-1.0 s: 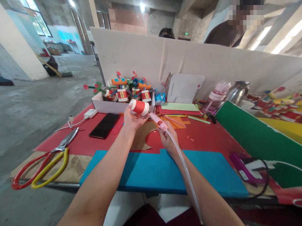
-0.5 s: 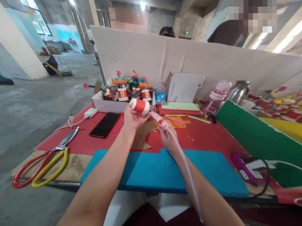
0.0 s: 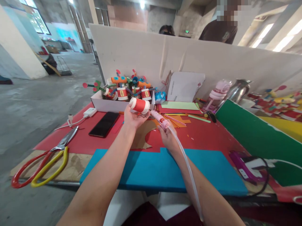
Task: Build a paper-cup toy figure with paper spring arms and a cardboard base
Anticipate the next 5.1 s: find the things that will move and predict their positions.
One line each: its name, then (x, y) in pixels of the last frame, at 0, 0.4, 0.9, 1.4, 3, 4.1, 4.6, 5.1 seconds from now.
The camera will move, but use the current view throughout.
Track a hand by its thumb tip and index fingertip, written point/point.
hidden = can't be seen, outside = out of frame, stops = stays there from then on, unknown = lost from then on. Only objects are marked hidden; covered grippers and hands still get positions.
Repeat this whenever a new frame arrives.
red and white paper cup: (140, 105) (140, 105) (139, 105) (137, 106) (138, 106) (163, 118) (166, 123) (165, 122)
pink hot glue gun: (161, 120) (161, 120) (160, 121) (172, 118) hidden (199, 122) stops
left hand: (133, 103)/(142, 104) (132, 103)/(141, 104) (132, 103)/(141, 104) (130, 102)/(139, 103) (130, 103)/(140, 104) (164, 118)/(160, 110) (168, 126)/(164, 112) (168, 122)/(161, 110)
right hand: (159, 125)/(158, 123) (158, 125)/(158, 123) (157, 126)/(157, 123) (166, 121)/(166, 126) unknown

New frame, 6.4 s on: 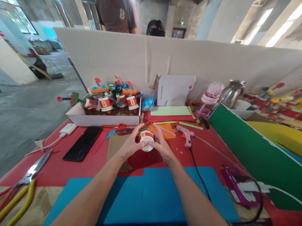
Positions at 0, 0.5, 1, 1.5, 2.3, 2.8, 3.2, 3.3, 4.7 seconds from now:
red and white paper cup: (147, 140) (147, 139) (155, 134) (154, 134) (155, 138) (146, 136) (148, 140) stops
left hand: (149, 142)/(144, 124) (148, 139)/(144, 124) (136, 128)/(136, 120) (145, 137)/(143, 121) (145, 144)/(163, 144) (146, 141)/(135, 115) (148, 143)/(141, 120) stops
right hand: (148, 141)/(153, 123) (149, 142)/(154, 123) (162, 134)/(160, 127) (157, 135)/(160, 124) (157, 136)/(151, 134) (154, 141)/(159, 120) (149, 144)/(155, 122) (148, 143)/(154, 123) (148, 142)/(152, 125)

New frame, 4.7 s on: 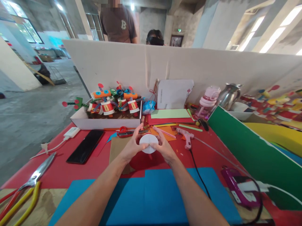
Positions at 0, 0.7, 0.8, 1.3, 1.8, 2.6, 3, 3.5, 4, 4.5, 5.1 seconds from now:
red and white paper cup: (149, 143) (147, 138) (142, 132) (162, 147) (163, 152) (165, 146) (164, 146) (162, 144) (154, 148) stops
brown cardboard sheet with cutout: (119, 151) (119, 151) (119, 151) (119, 151) (119, 151) (119, 151) (119, 151) (120, 152) (108, 152) (106, 158) (106, 158)
white paper scrap: (150, 145) (150, 145) (150, 145) (150, 145) (150, 145) (150, 145) (150, 145) (142, 144) (135, 143) hidden hidden
left hand: (150, 144)/(142, 124) (148, 142)/(139, 119) (146, 140)/(136, 118) (161, 162)/(169, 145) (138, 135)/(139, 125) (133, 132)/(138, 130) (134, 133)/(138, 130) (141, 152)/(155, 147) (123, 157)/(138, 155) (144, 137)/(153, 130) (141, 140)/(150, 133)
right hand: (149, 144)/(153, 128) (160, 135)/(160, 124) (173, 128)/(173, 122) (189, 126)/(188, 124) (156, 152)/(155, 132) (164, 149)/(159, 130) (163, 149)/(159, 130) (161, 147)/(159, 129) (154, 154)/(149, 134) (153, 152)/(149, 134) (154, 150)/(153, 137)

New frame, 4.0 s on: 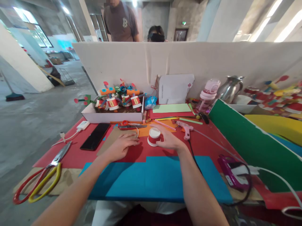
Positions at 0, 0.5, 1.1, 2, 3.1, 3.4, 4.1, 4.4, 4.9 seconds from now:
small folded paper spring: hidden hidden hidden hidden (163, 124) (158, 127) (156, 129) (154, 128) (148, 125)
white paper scrap: (137, 132) hidden hidden (135, 141) hidden hidden hidden hidden hidden
left hand: (127, 145)/(140, 144) (145, 128)/(153, 122) (143, 131)/(151, 125) (153, 114)/(152, 116) (154, 128)/(157, 126) (156, 130)/(154, 127) (154, 131)/(153, 129) (152, 130)/(152, 127) (149, 127)/(148, 125)
right hand: (154, 142)/(149, 125) (153, 141)/(150, 125) (154, 139)/(153, 128) (162, 125)/(158, 125) (159, 126)/(159, 122) (155, 128)/(156, 125) (154, 130)/(155, 126) (154, 130)/(154, 127) (160, 124)/(159, 125)

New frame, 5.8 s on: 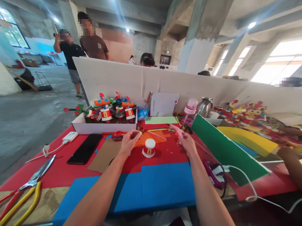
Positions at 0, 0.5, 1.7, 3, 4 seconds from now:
pink hot glue gun: (178, 132) (166, 133) (162, 137) stops
right hand: (177, 136)/(177, 137) (165, 136)/(166, 140) (160, 140)/(161, 144) stops

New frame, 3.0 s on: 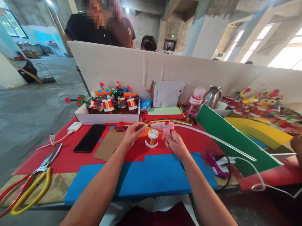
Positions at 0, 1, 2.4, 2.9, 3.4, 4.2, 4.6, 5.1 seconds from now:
pink hot glue gun: (166, 129) (167, 127) (175, 126) (174, 124) (173, 126) (170, 128) stops
small folded paper spring: (146, 126) (146, 125) (137, 123) (138, 123) (141, 123) (142, 131) hidden hidden
left hand: (146, 128)/(146, 126) (147, 127)/(146, 125) (138, 123)/(138, 120) (139, 123)/(139, 121) (143, 126)/(142, 123) (141, 132)/(143, 131) (142, 133)/(145, 134) (143, 134)/(145, 134)
right hand: (163, 132)/(165, 136) (164, 131)/(165, 136) (173, 131)/(174, 128) (170, 124)/(170, 126) (169, 124)/(169, 126) (146, 140)/(151, 131) stops

